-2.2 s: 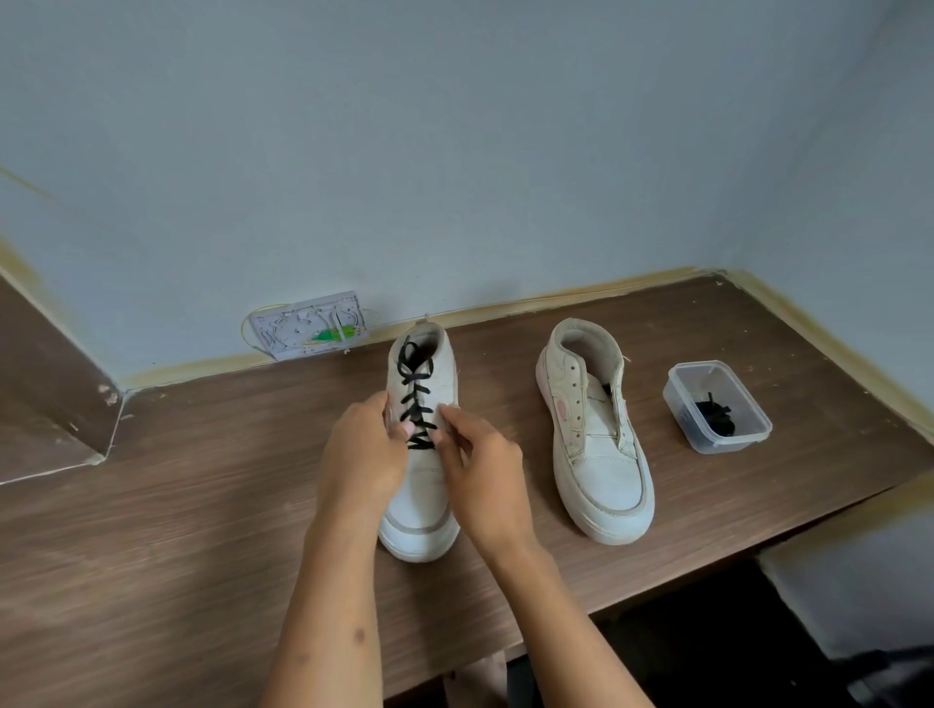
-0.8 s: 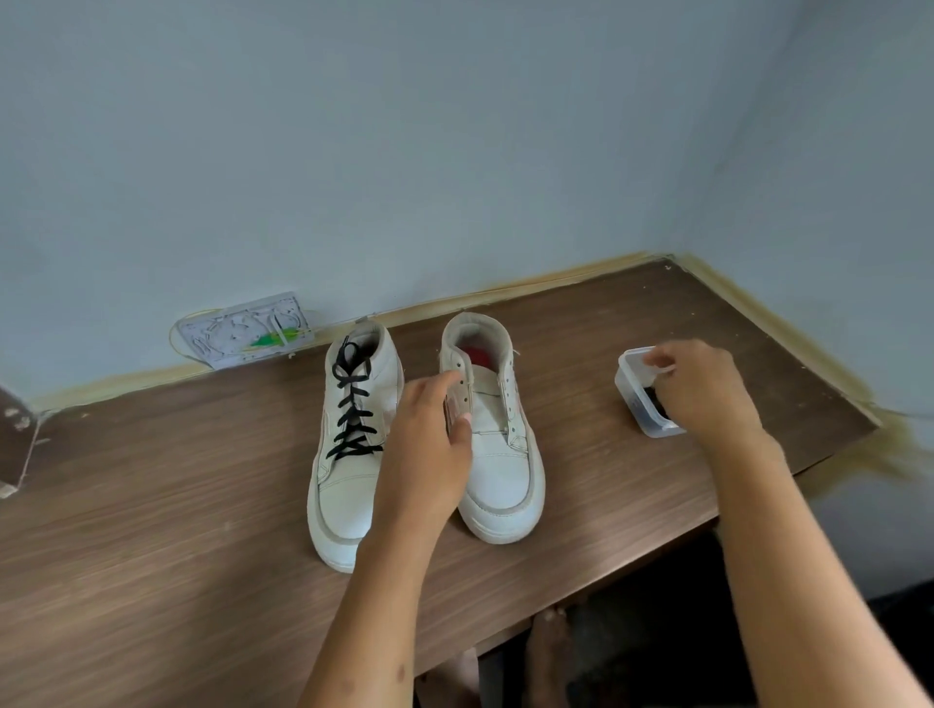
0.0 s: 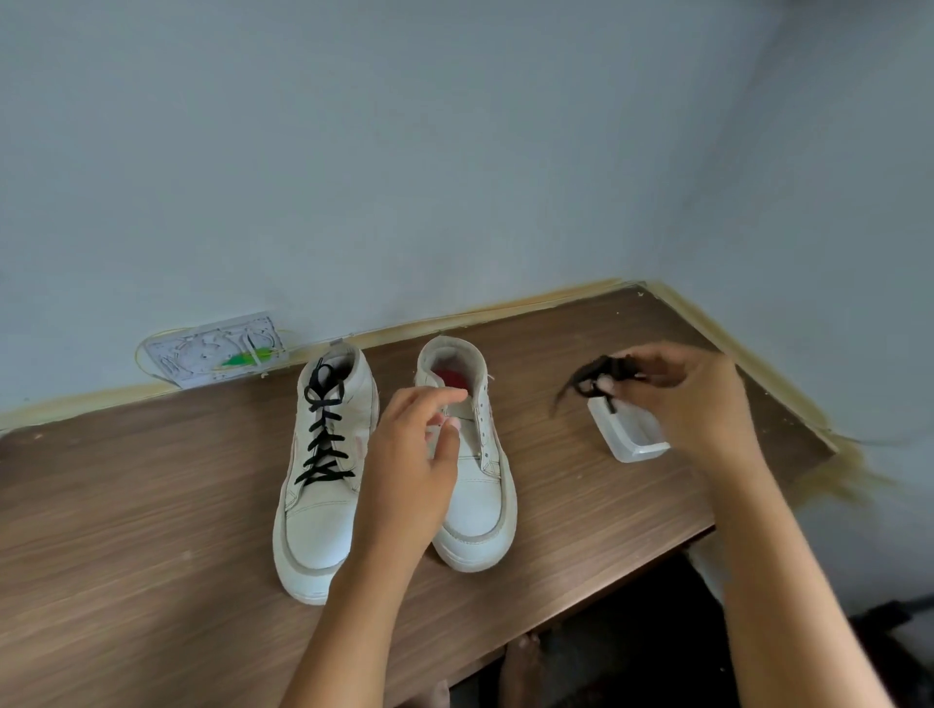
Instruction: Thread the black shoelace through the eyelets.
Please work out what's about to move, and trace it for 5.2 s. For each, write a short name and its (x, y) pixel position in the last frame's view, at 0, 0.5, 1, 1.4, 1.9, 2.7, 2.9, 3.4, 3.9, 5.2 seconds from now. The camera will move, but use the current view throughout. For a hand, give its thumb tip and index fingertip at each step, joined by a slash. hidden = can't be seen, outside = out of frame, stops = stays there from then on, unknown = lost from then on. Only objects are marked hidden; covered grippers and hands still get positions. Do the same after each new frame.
loose black shoelace: (600, 375) (567, 423) (573, 441) (562, 457) (550, 461) (544, 457) (546, 466) (553, 458) (545, 464) (598, 478)
left hand: (450, 417)/(468, 387) (498, 431)/(517, 425) (435, 415)/(441, 396) (456, 414)/(473, 399) (469, 417)/(487, 399) (488, 432)/(506, 411) (499, 441)/(515, 420) (488, 444)/(506, 433) (473, 446)/(489, 436) (469, 459)/(474, 441)
right hand: (605, 382)/(611, 363) (577, 429)/(569, 415) (594, 442)/(595, 444) (577, 454)/(586, 411) (593, 440)/(587, 425) (526, 450)/(524, 416) (514, 449)/(501, 436) (538, 444)/(560, 393) (550, 441)/(547, 424) (484, 483)/(485, 468)

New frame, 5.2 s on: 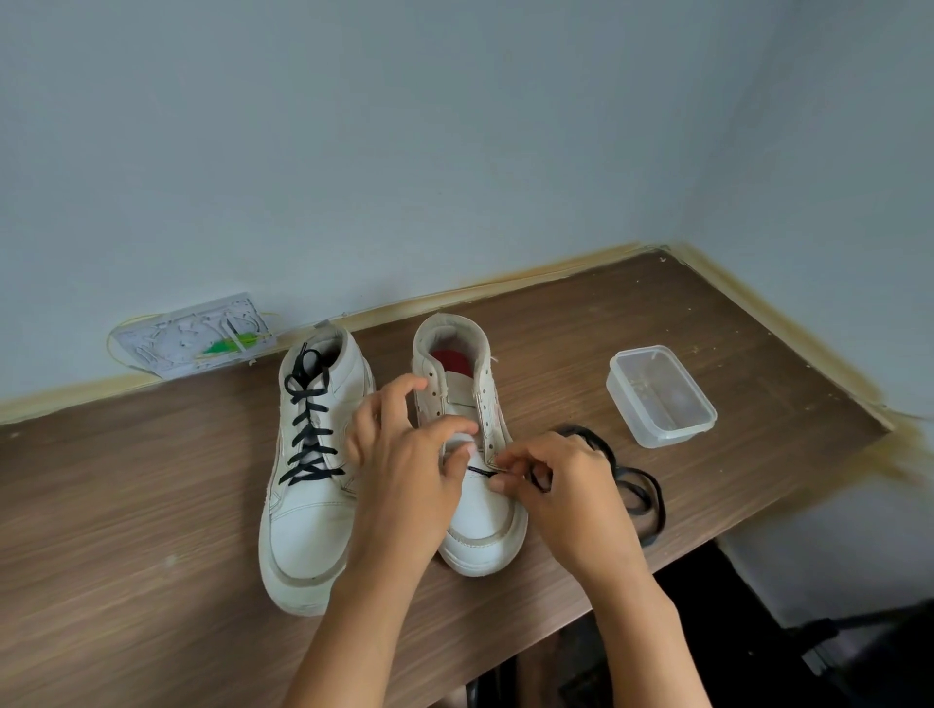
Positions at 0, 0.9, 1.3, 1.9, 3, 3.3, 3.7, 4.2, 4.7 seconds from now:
loose black shoelace: (620, 479) (626, 486) (623, 486) (620, 486) (619, 483) (608, 476) (611, 481) (608, 488) (564, 461)
left hand: (472, 451)/(477, 431) (482, 449)/(484, 434) (480, 457)/(485, 445) (464, 440)/(478, 425) (470, 438)/(448, 408) (449, 465)/(456, 440) (457, 463)/(461, 449) (354, 411)/(358, 395) (432, 450)/(450, 450)
right hand: (489, 478)/(489, 463) (508, 456)/(505, 452) (489, 457)/(487, 427) (497, 438)/(490, 424) (492, 457)/(481, 444) (478, 462)/(469, 455) (474, 461)/(464, 439) (461, 474)/(564, 441) (461, 481)/(598, 431)

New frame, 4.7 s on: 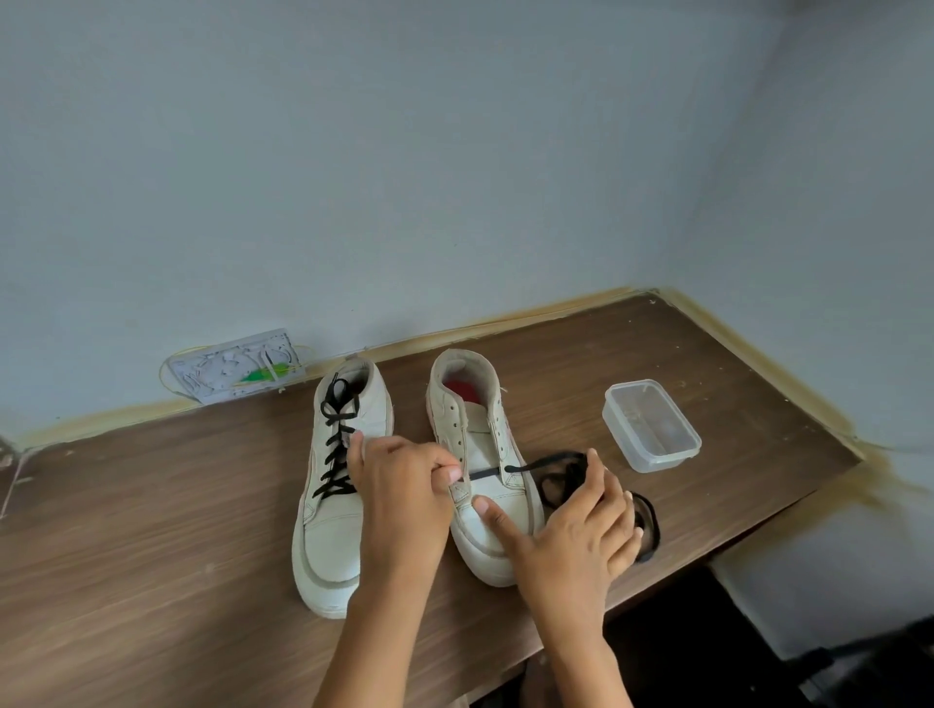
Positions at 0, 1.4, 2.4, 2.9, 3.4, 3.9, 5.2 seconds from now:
white sneaker with open eyelets: (483, 464) (473, 463) (472, 455) (472, 455) (472, 455) (472, 455) (462, 456)
loose black shoelace: (565, 479) (538, 477) (514, 462) (509, 452) (478, 457) (476, 457) (460, 464)
left hand: (448, 468)/(464, 468) (462, 465)/(449, 449) (432, 464)/(438, 474) (460, 455)/(448, 468) (425, 436)/(426, 448) (423, 437)/(427, 448) (340, 434)/(353, 427)
right hand: (474, 495)/(594, 453) (475, 494)/(580, 449) (542, 461)/(544, 464) (538, 458)/(537, 430) (517, 461)/(515, 471) (518, 457)/(516, 465) (479, 465)/(503, 452)

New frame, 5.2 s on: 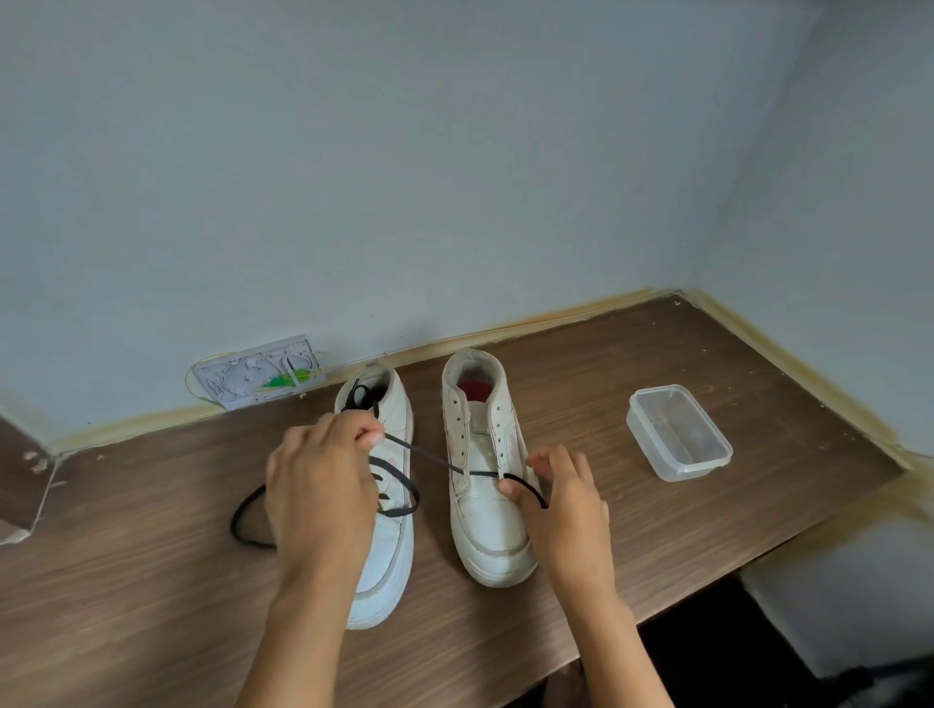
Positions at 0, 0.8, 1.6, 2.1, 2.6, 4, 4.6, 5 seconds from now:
white sneaker with open eyelets: (485, 466) (490, 521) (490, 521) (490, 521) (490, 521) (490, 521) (477, 444) (473, 452)
loose black shoelace: (482, 473) (494, 512) hidden hidden hidden (490, 470) (510, 479) (507, 480)
left hand: (361, 442)/(374, 435) (275, 326)/(317, 396) unknown
right hand: (501, 474)/(525, 460) (671, 284)/(637, 351) unknown

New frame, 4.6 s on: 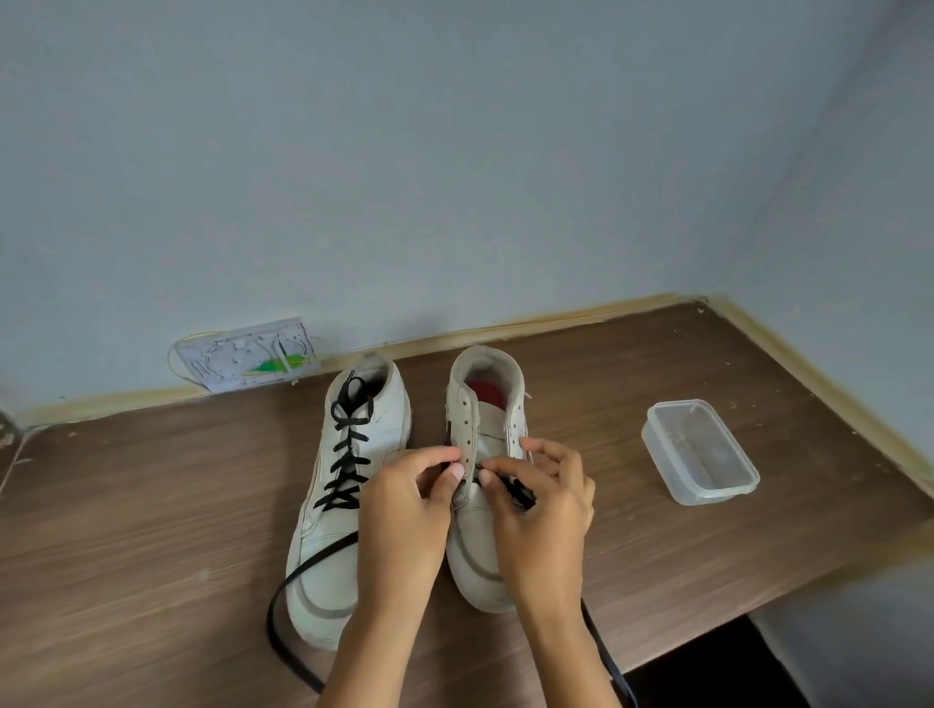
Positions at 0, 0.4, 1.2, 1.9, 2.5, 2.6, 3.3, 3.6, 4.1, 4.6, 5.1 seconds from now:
white sneaker with open eyelets: (485, 467) (478, 475) (455, 488) (486, 476) (500, 476) (499, 476) (496, 474) (491, 475) (489, 473) stops
loose black shoelace: (512, 491) (509, 492) (472, 486) (493, 472) (494, 477) (493, 476) (501, 481) (484, 478) (482, 476) (481, 480) (483, 473)
left hand: (461, 462)/(467, 443) (459, 466)/(469, 456) (410, 461)/(423, 456) (413, 433)/(416, 406) (351, 420)/(355, 414) (415, 440)/(412, 423) (465, 475)/(470, 462) (327, 417)/(329, 404) (347, 435)/(368, 414) (404, 448)/(425, 441) (434, 461)/(451, 459)
right hand: (482, 472)/(479, 462) (469, 472)/(469, 456) (417, 565)/(452, 503) (477, 557)/(508, 494) (473, 558)/(505, 496) (473, 554)/(506, 495) (472, 553)/(502, 497) stops

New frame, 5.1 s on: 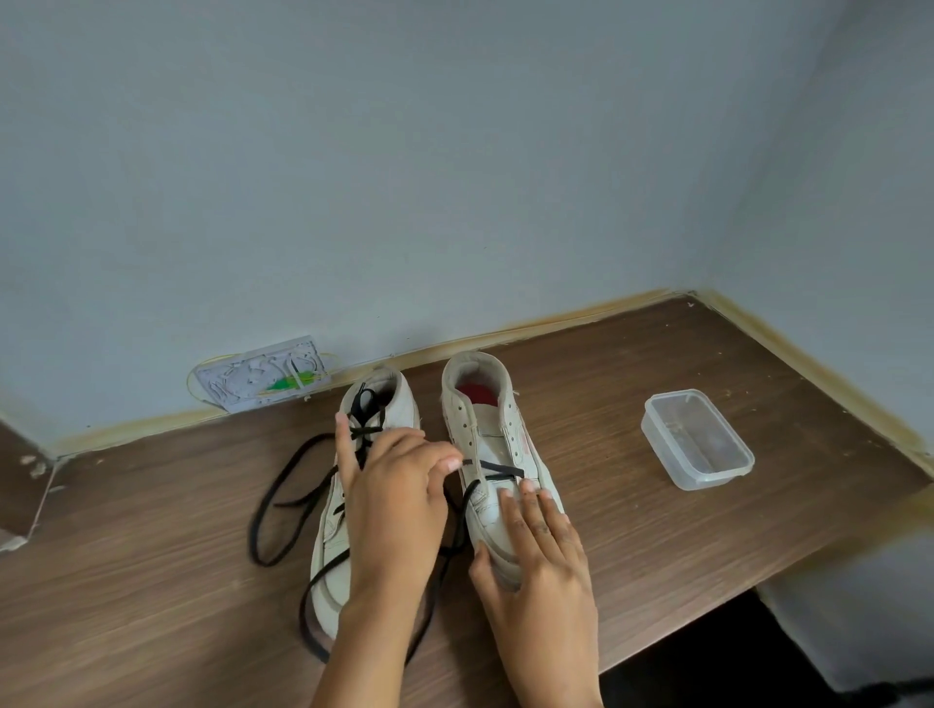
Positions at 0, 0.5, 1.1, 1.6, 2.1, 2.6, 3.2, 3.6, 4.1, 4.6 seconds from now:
loose black shoelace: (493, 470) (488, 475) (488, 475) (473, 512) (482, 509) (521, 485) (514, 482) (485, 452) (513, 478) (481, 472)
left hand: (446, 463)/(462, 459) (455, 547)/(465, 463) (457, 503)/(441, 413) (473, 508)/(459, 425) (449, 457)/(460, 445) (520, 493)/(527, 488) (534, 485)/(531, 458) (393, 446)/(401, 444) (504, 481)/(508, 480) (416, 472)/(423, 462)
right hand: (486, 548)/(508, 495) (502, 531)/(492, 513) (533, 492)/(519, 490) (524, 497)/(510, 496) (506, 542)/(493, 577) (542, 494)/(520, 503) (540, 478)/(526, 477) (583, 464)/(576, 454) (534, 481)/(527, 472) (565, 480)/(555, 475)

